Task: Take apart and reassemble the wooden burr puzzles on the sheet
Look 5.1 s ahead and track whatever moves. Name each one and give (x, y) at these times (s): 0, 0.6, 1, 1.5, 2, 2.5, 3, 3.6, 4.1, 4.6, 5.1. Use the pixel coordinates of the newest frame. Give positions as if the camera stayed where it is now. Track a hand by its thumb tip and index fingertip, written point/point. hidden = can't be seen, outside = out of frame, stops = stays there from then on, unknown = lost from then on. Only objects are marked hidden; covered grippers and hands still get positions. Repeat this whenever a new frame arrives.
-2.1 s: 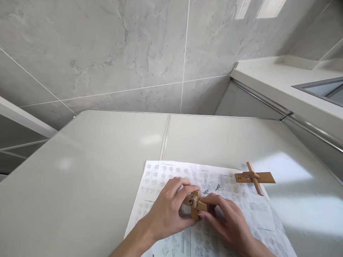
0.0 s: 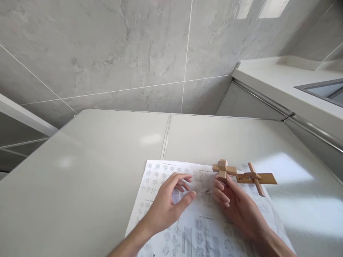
left hand: (195, 192)/(194, 178) (194, 190)/(193, 183) (194, 190)/(193, 183) (193, 189)/(193, 198) (190, 187)/(191, 195) (172, 195)/(168, 200) (173, 193)/(169, 197) (174, 192)/(169, 192) (174, 190)/(169, 192) (176, 184)/(174, 194) (176, 186)/(175, 194)
right hand: (225, 175)/(221, 184) (230, 172)/(227, 174) (228, 172)/(223, 178) (213, 185)/(213, 196) (213, 185)/(212, 195) (213, 187)/(213, 197) (212, 187)/(213, 196) (222, 184)/(225, 197) (247, 179)/(251, 199) (245, 178)/(249, 196) (245, 177)/(248, 194)

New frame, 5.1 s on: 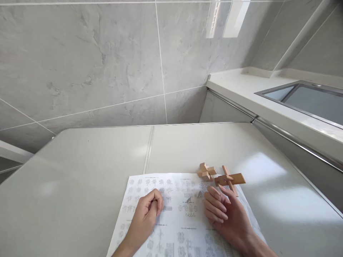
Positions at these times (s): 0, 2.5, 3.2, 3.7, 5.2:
flat notched wooden piece marked 1: (227, 178) (186, 244) (186, 225) (182, 222) (183, 226)
flat notched wooden piece marked 3: (231, 180) (189, 231) (184, 220) (183, 218) (181, 230)
flat wooden piece with oval slot: (229, 181) (189, 253) (186, 235) (183, 223) (178, 231)
left hand: (158, 203)/(157, 213) outside/(190, 218) outside/(187, 208) outside/(181, 195) outside/(181, 206)
right hand: (218, 185)/(223, 202) outside (193, 229)/(202, 242) (197, 224)/(196, 235) (194, 227)/(200, 240)

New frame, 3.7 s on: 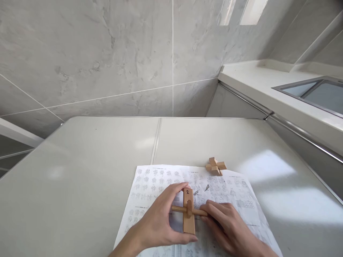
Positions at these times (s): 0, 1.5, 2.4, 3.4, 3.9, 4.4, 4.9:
flat notched wooden piece marked 1: (189, 211) (190, 215) (192, 219) (192, 223) (193, 224) (192, 226) (191, 226)
flat notched wooden piece marked 3: (189, 207) (186, 218) (188, 223) (192, 216) (193, 217) (192, 219) (191, 219)
flat wooden piece with oval slot: (189, 212) (183, 219) (187, 225) (193, 214) (195, 216) (194, 217) (192, 220)
left hand: (197, 247)/(190, 186) (202, 247)/(191, 196) (205, 251)/(194, 201) outside/(195, 198) outside/(195, 199) outside/(194, 199) outside/(195, 198)
right hand: (205, 214)/(203, 223) (203, 216)/(208, 228) (201, 219)/(212, 234) (209, 220)/(203, 223) (205, 219)/(201, 223) (206, 220)/(201, 225) (206, 222)/(201, 225)

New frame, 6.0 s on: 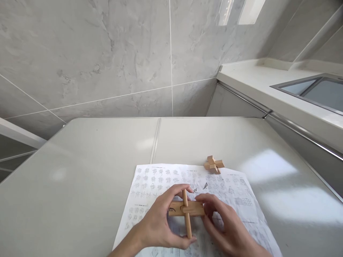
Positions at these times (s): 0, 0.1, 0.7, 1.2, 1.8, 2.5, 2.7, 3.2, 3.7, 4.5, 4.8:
flat notched wooden piece marked 1: (187, 210) (188, 211) (190, 218) (187, 217) (188, 217) (188, 217) (193, 224) (196, 229) (190, 213) (156, 172) (140, 182)
flat notched wooden piece marked 3: (185, 208) (186, 208) (188, 211) (185, 211) (186, 211) (191, 211) (195, 216) (196, 219) (188, 206) (184, 215) (184, 214)
flat wooden piece with oval slot: (187, 213) (187, 214) (189, 204) (188, 206) (189, 208) (190, 202) (194, 208) (198, 214) (189, 200) (189, 215) (189, 215)
left hand: (194, 248)/(192, 189) (194, 246)/(193, 190) outside/(191, 186) (191, 255)/(191, 185) (193, 256)/(191, 186) (194, 236)/(193, 188) (199, 248)/(200, 192) outside/(204, 197) (197, 243)/(191, 185) (164, 183)/(153, 161) (146, 191)/(138, 167)
right hand: (204, 212)/(196, 205) (203, 215)/(195, 206) (202, 215)/(199, 212) (203, 214)/(196, 212) (203, 214)/(195, 210) (193, 232)/(198, 195) (189, 241)/(193, 196) (195, 235)/(193, 201) (205, 211)/(205, 218) (196, 215)/(204, 231) (195, 213)/(204, 232)

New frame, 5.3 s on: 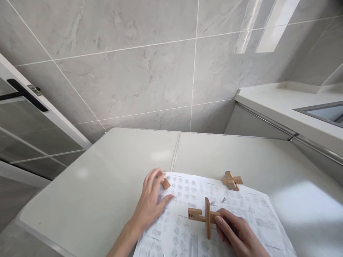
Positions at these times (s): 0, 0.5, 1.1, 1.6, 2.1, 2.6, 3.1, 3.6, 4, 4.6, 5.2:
flat notched wooden piece marked 3: (203, 216) (210, 220) (213, 214) (208, 211) (210, 206) (209, 205) (205, 200) (158, 179) (152, 188) (155, 186) (157, 186)
flat wooden piece with oval slot: (207, 218) (214, 224) (230, 222) (224, 222) (226, 215) (226, 213) (227, 212) (218, 214) (202, 204) (174, 182) (169, 177)
left hand: (172, 194)/(169, 177) (203, 211)/(195, 226) (208, 206)/(200, 220) (202, 202)/(197, 216) (202, 198)/(198, 214) (201, 198)/(197, 214) (196, 193)/(193, 208) (152, 182)/(154, 188) (149, 179)/(147, 190) (152, 176)/(149, 186) (153, 176)/(152, 184)
right hand: (215, 215)/(223, 238) (227, 224)/(214, 221) (229, 219)/(225, 221) (225, 220)/(211, 212) (223, 214)/(212, 218) (225, 209)/(214, 208) (227, 206)/(215, 209) (220, 211)/(215, 219) (202, 199)/(200, 206) (178, 181)/(175, 181) (172, 176)/(171, 175)

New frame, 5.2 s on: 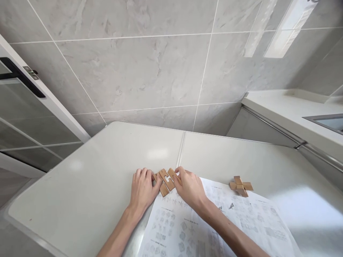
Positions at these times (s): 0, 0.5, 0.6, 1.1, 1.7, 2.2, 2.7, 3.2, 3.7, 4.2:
chunky wooden burr puzzle: (240, 186) (240, 186) (240, 186) (240, 186) (240, 186) (240, 188) (222, 213) (226, 225) (224, 224) (221, 217)
left hand: (156, 175)/(155, 183) (158, 175)/(155, 183) (158, 175)/(155, 182) (157, 175)/(156, 176) (205, 198)/(209, 203) (214, 208)/(217, 212) (236, 227)/(227, 209) outside/(230, 213) outside/(225, 211) (241, 239)/(220, 210)
right hand: (177, 176)/(175, 175) (178, 177)/(177, 180) (179, 177)/(177, 180) (191, 187)/(188, 189) (253, 192)/(251, 187) (243, 197)/(239, 196) (231, 229)/(232, 230) (235, 232)/(229, 243) (224, 224)/(227, 228) (225, 222)/(223, 216)

